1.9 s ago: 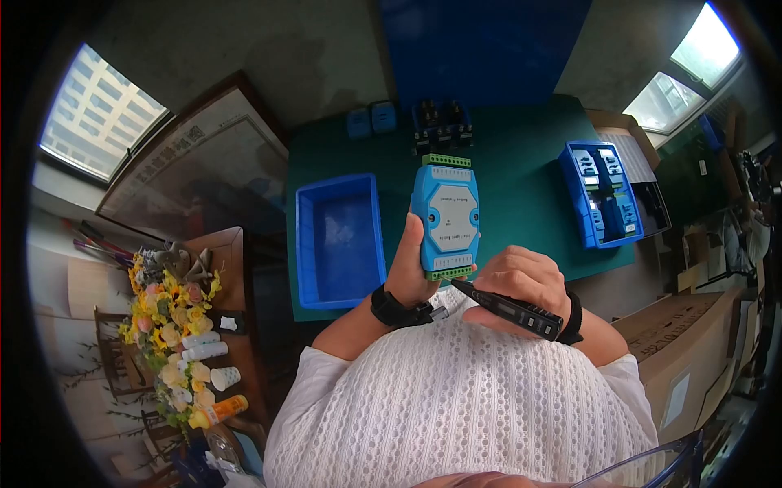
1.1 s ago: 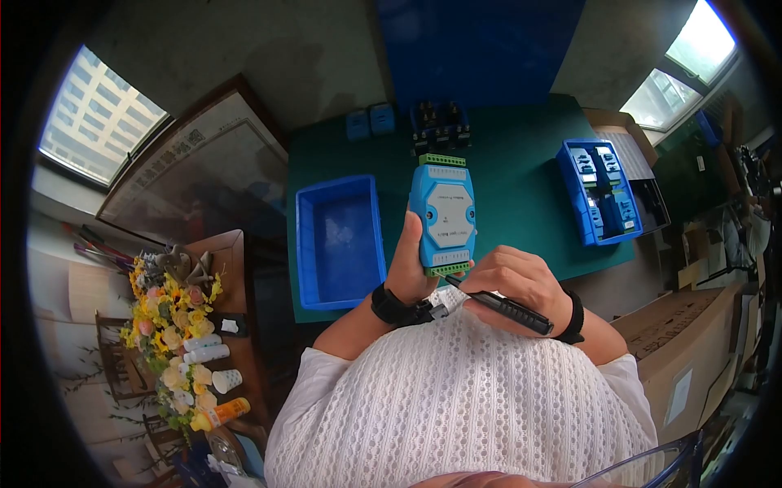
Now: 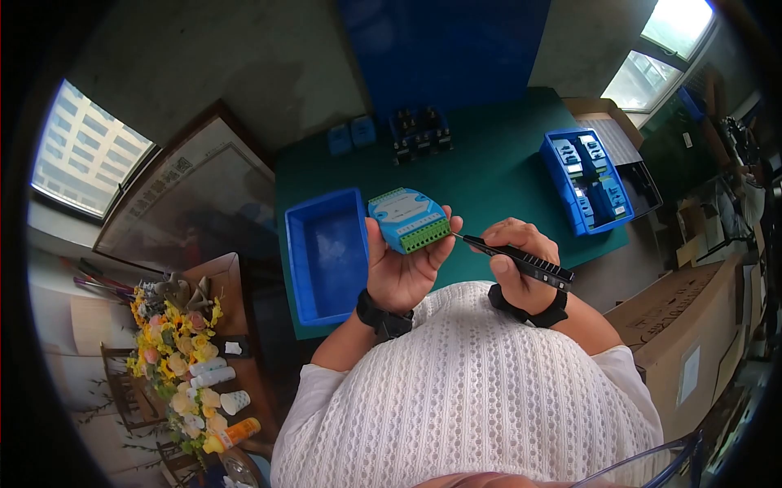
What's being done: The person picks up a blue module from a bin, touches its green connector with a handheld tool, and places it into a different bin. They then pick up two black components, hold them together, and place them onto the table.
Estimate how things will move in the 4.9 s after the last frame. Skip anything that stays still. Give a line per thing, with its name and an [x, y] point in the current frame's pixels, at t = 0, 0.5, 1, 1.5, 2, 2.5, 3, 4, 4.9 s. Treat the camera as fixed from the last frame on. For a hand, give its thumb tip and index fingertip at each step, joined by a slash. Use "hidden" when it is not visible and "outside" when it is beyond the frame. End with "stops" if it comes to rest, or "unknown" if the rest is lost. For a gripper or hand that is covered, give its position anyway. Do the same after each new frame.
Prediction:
blue module with green connectors: [409, 220] [411, 218] [411, 219] [411, 220] [410, 220] [410, 221] [411, 221] [416, 237] [514, 211]
black tester pen: [518, 259] [516, 258] [514, 264] [510, 272] [502, 273] [499, 282] [495, 286] [715, 391] [741, 266]
left hand: [363, 218]/[422, 197] [366, 217]/[426, 198] [367, 218]/[426, 199] [367, 220]/[427, 200] [366, 221]/[426, 201] [367, 222]/[426, 201] [369, 222]/[427, 202] [385, 244]/[427, 225] [541, 229]/[506, 194]
right hand: [484, 260]/[490, 242] [482, 257]/[488, 240] [478, 263]/[485, 245] [473, 272]/[480, 252] [467, 276]/[474, 258] [465, 284]/[471, 265] [459, 289]/[464, 268] [714, 423]/[689, 427] [741, 285]/[737, 295]

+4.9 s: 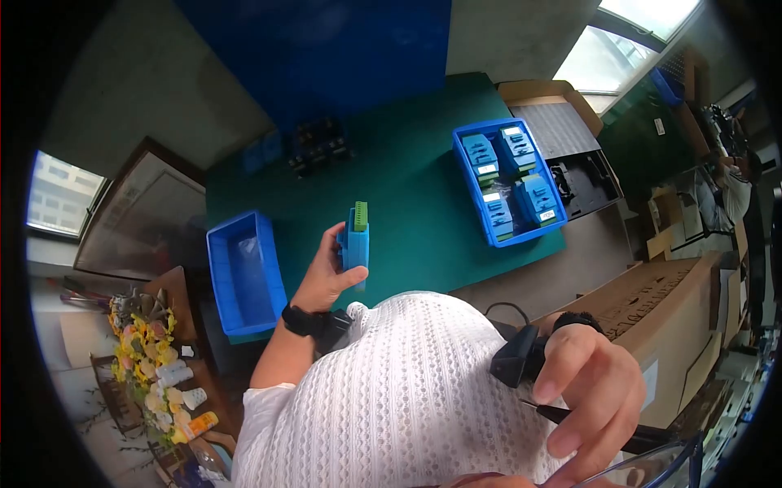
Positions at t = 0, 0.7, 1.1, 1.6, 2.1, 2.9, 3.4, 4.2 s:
blue module with green connectors: [357, 244] [517, 213] [508, 217] [504, 210] stops
black tester pen: [599, 427] [660, 305] [648, 306] [636, 293] [630, 285] [459, 229] [371, 261] [382, 253]
left hand: [368, 272]/[351, 225] [499, 205]/[535, 196] [508, 200]/[525, 209] [501, 198]/[524, 208] [495, 199]/[529, 201] [272, 312]/[263, 305] [202, 352]/[202, 355] [227, 363]/[222, 365]
right hand: [569, 464]/[548, 477] [666, 305]/[648, 309] [650, 299]/[637, 304] [637, 285]/[625, 290] [630, 277]/[618, 280] [442, 218]/[433, 228] [352, 261]/[350, 260] [366, 254]/[369, 253]

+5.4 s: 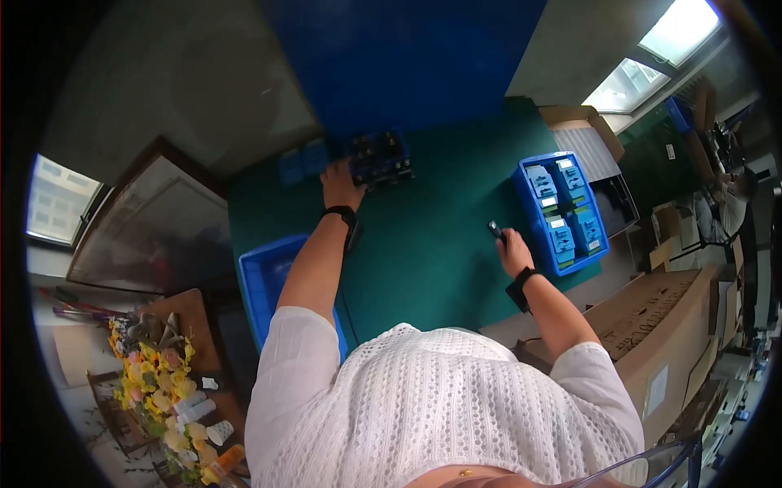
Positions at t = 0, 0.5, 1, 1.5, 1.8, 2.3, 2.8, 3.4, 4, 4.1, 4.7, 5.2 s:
black contactor with metal bracket: [403, 170] [403, 170] [403, 170] [402, 167] [401, 169] [412, 186] [478, 225] [508, 289] [513, 257] [512, 254] [507, 255] [499, 279]
black contactor with metal bracket: [384, 174] [384, 174] [384, 174] [384, 174] [384, 175] [387, 193] [407, 239] [420, 290] [425, 278] stops
black contactor with metal bracket: [364, 179] [364, 179] [362, 179] [368, 177] [371, 177] [374, 194] [401, 271] [404, 333] [416, 286] [417, 287] [422, 292] hidden
left hand: [361, 187]/[347, 160] [345, 201]/[330, 178] [362, 188]/[354, 166] [366, 185]/[364, 169] [376, 184]/[371, 166] [381, 200]/[374, 183] [383, 241]/[406, 242] [391, 298]/[427, 297] [428, 294]/[420, 276] [431, 293]/[428, 276] [420, 305]/[423, 271] [482, 317]/[473, 265]
right hand: [499, 242]/[504, 237] [518, 231]/[519, 222] [513, 228]/[508, 208] [411, 175]/[402, 150] [406, 177]/[398, 159] [413, 192]/[410, 176] [495, 215]/[472, 229] [518, 275]/[490, 296] [529, 244]/[513, 259] [530, 241]/[513, 256] [524, 246]/[512, 250] [516, 276]/[501, 260]

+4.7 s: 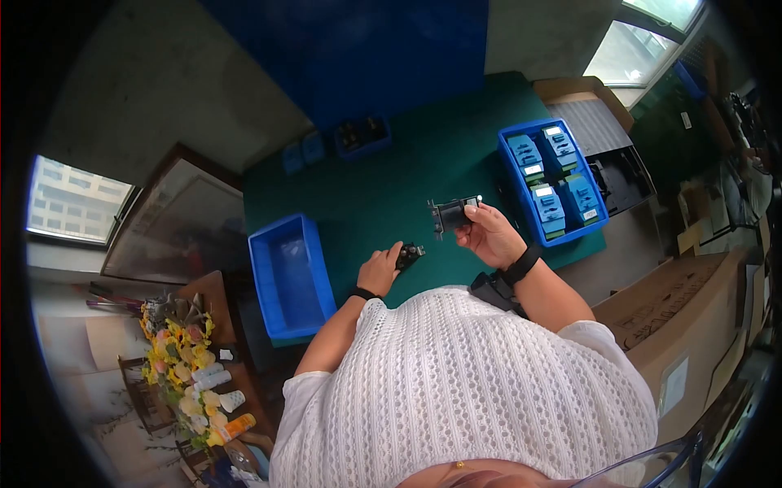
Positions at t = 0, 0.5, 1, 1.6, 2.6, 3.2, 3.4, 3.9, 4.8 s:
black contactor with metal bracket: [455, 215] [438, 237] [418, 241] [400, 241] [419, 134] [412, 133] stops
black contactor with metal bracket: [412, 253] [410, 253] [410, 253] [410, 253] [410, 253] [410, 253] [410, 253] [420, 234] [439, 239]
black contactor with metal bracket: [400, 262] hidden hidden hidden [381, 264] [381, 264] [381, 264] [375, 267] [362, 277]
left hand: [398, 274]/[399, 241] [422, 274]/[401, 219] [392, 259]/[413, 246] [366, 246]/[414, 253] [341, 275]/[354, 268] [351, 281]/[354, 275] [378, 279]/[361, 261] [385, 268]/[381, 262] [365, 278]/[373, 264]
right hand: [468, 204]/[459, 209] [450, 231]/[441, 218] [470, 230]/[437, 230] [449, 237]/[424, 232] [416, 144]/[420, 126] [421, 133]/[411, 117] [418, 212]/[395, 190] [415, 237]/[413, 229] [446, 218]/[425, 223]

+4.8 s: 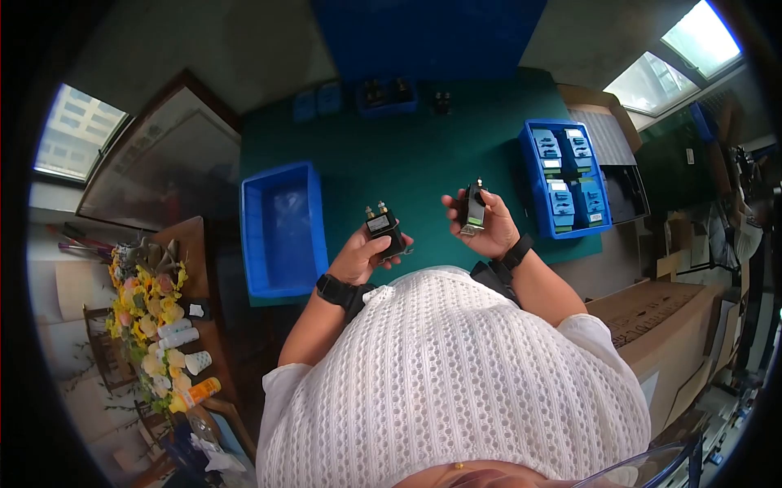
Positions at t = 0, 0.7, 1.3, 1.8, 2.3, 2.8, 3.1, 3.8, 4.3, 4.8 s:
black contactor with metal bracket: [472, 209] [476, 206] [460, 161] [454, 125] [447, 117] stops
black contactor with metal bracket: [386, 234] [383, 236] [372, 236] [375, 226] [372, 230] [393, 189] [408, 208] [419, 230] [425, 240] [436, 247]
left hand: [389, 237]/[395, 223] [387, 238]/[391, 225] [375, 237]/[378, 227] [379, 230]/[379, 218] [377, 232]/[376, 220] [373, 188]/[401, 184] [383, 199]/[422, 199] [403, 233]/[413, 218] [418, 260]/[414, 215] [434, 271]/[435, 219]
right hand: [485, 188]/[460, 190] [483, 176]/[446, 189] [450, 168]/[452, 149] [451, 134]/[454, 118] [446, 123]/[447, 108] [437, 147]/[436, 138] [441, 182]/[424, 181] [452, 227]/[433, 223] [452, 240]/[433, 229] [439, 269]/[437, 229]

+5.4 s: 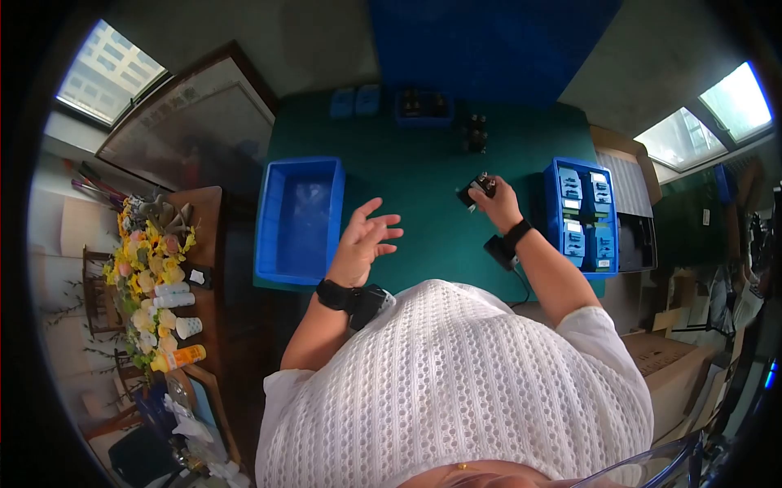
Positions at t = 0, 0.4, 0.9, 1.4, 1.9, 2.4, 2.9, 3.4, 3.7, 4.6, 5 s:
black contactor with metal bracket: [475, 142] [475, 142] [475, 142] [475, 142] [475, 142] [475, 142] [475, 144] [449, 159] [450, 159] [423, 133] [423, 133]
black contactor with metal bracket: [478, 190] [474, 160] [459, 204] [454, 200] [407, 132] stops
left hand: [383, 224]/[380, 203] [344, 237]/[343, 223] [374, 222]/[378, 212] [378, 233]/[383, 225] [364, 245]/[368, 239] [375, 236]/[378, 230] [376, 244]/[379, 237] [374, 247]/[378, 240] stops
right hand: [471, 193]/[480, 186] [472, 167]/[475, 150] [469, 206]/[452, 194] [450, 207]/[457, 185] [406, 136]/[405, 118] [470, 128]/[476, 116] [474, 149]/[477, 135] [451, 166]/[445, 144] [455, 163]/[445, 145] [420, 137]/[424, 121] [420, 137]/[424, 121]

